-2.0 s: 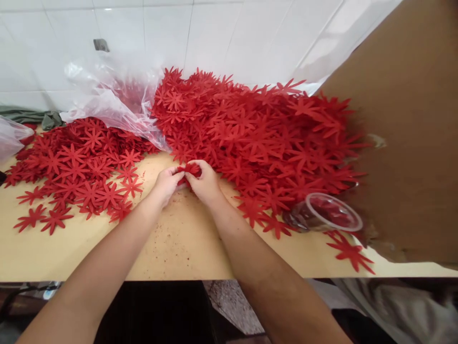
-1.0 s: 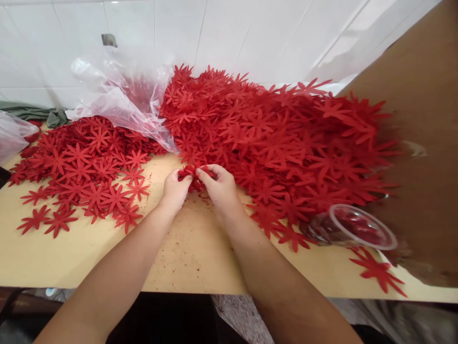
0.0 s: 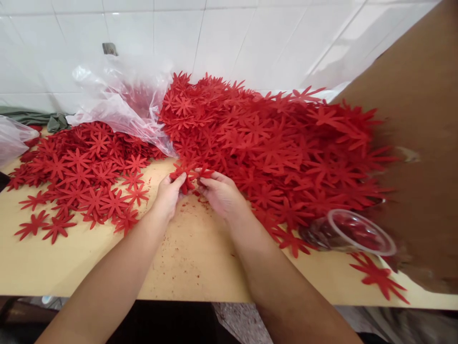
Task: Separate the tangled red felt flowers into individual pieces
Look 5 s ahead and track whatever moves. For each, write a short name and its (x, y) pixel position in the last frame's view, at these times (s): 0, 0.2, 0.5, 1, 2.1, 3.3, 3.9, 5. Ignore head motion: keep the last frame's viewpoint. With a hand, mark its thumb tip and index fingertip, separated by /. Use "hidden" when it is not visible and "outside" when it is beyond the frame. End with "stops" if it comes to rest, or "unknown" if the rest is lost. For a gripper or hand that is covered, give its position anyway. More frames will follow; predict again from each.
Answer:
small stack of red felt flowers: (188, 176) (183, 178) (184, 175) (186, 177) (193, 177) (191, 179) (193, 182) (202, 188)
left hand: (186, 174)/(184, 174) (185, 173)/(183, 174) (185, 172)/(183, 173) (185, 171)/(180, 173) (194, 176)/(189, 173) (199, 176)/(193, 176) (198, 177)/(195, 180) (207, 177)/(206, 181)
right hand: (198, 179)/(199, 172) (206, 175)/(202, 171) (198, 175)/(203, 175) (198, 172)/(205, 174) (193, 173)/(198, 179) (190, 176)/(192, 174) (217, 170)/(218, 173) (204, 174)/(207, 178)

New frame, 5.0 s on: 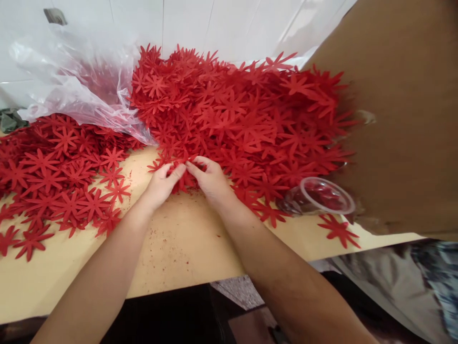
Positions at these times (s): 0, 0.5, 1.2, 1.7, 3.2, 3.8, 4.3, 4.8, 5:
small stack of red felt flowers: (183, 177) (185, 173) (185, 175) (184, 171) (173, 176) (178, 174) (181, 182) (182, 178) (185, 177)
left hand: (186, 165)/(187, 170) (188, 167)/(188, 170) (191, 170)/(185, 168) (178, 168)/(177, 169) (181, 164)/(176, 169) (183, 175)/(180, 167) (189, 179)/(185, 177) (182, 156)/(183, 174) (195, 177)/(187, 173)
right hand: (182, 162)/(187, 166) (191, 154)/(188, 165) (190, 156)/(195, 172) (196, 155)/(195, 166) (206, 147)/(205, 157) (189, 160)/(186, 160) (195, 156)/(204, 162) (176, 174)/(180, 169) (189, 161)/(193, 163)

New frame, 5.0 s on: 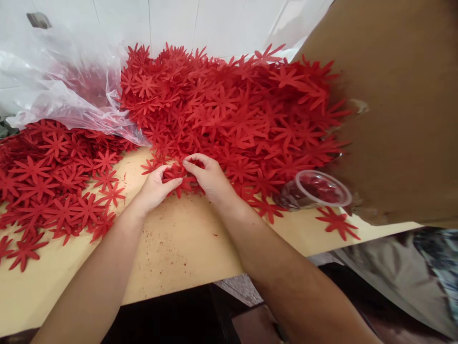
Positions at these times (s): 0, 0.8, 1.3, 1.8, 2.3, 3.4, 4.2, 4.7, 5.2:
left hand: (189, 177)/(181, 173) (188, 178)/(181, 180) (183, 163)/(182, 176) (183, 163)/(174, 176) (180, 171)/(177, 175) (184, 169)/(180, 174) (179, 166)/(179, 174) (179, 165)/(176, 171) (173, 172)/(174, 172)
right hand: (182, 161)/(187, 163) (191, 155)/(198, 158) (177, 168)/(183, 166) (174, 167)/(178, 169) (193, 157)/(193, 154) (192, 149)/(183, 163) (175, 168)/(180, 164) (178, 162)/(183, 168) (184, 161)/(185, 158)

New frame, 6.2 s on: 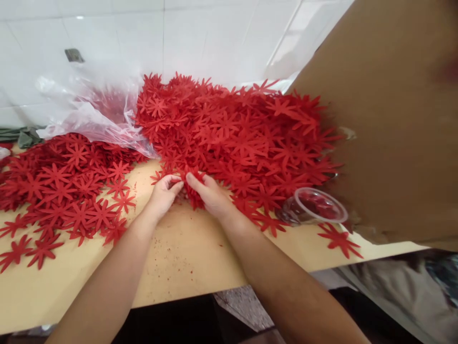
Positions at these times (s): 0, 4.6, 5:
red felt flower: hidden (120, 148) (139, 161)
right hand: (185, 173)/(185, 179) (113, 153)/(129, 146) (136, 168)/(135, 163)

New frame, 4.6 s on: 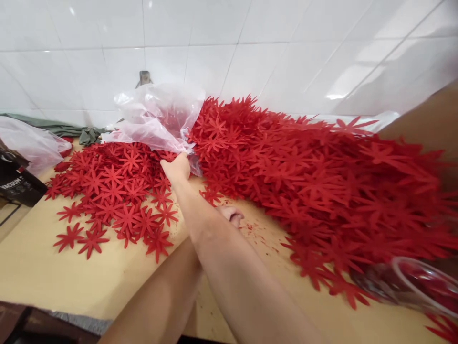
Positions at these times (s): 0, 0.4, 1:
red felt flower: (169, 158) (191, 175) (210, 200)
right hand: (162, 161)/(177, 156) (186, 181)/(186, 176) (210, 202)/(209, 200)

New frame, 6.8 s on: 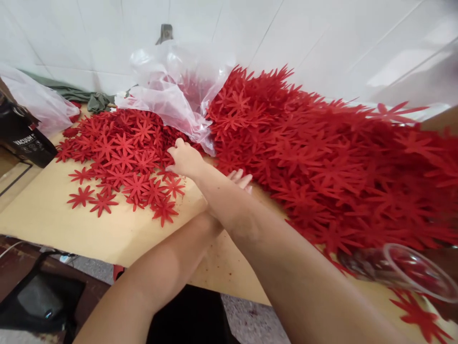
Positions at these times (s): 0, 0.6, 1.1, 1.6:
left hand: (248, 188)/(258, 180) (225, 164)/(247, 168) (226, 164)/(236, 175) (245, 197)/(252, 175)
right hand: (168, 169)/(169, 155) (226, 176)/(225, 179) (392, 249)/(387, 252) (373, 225)/(356, 218)

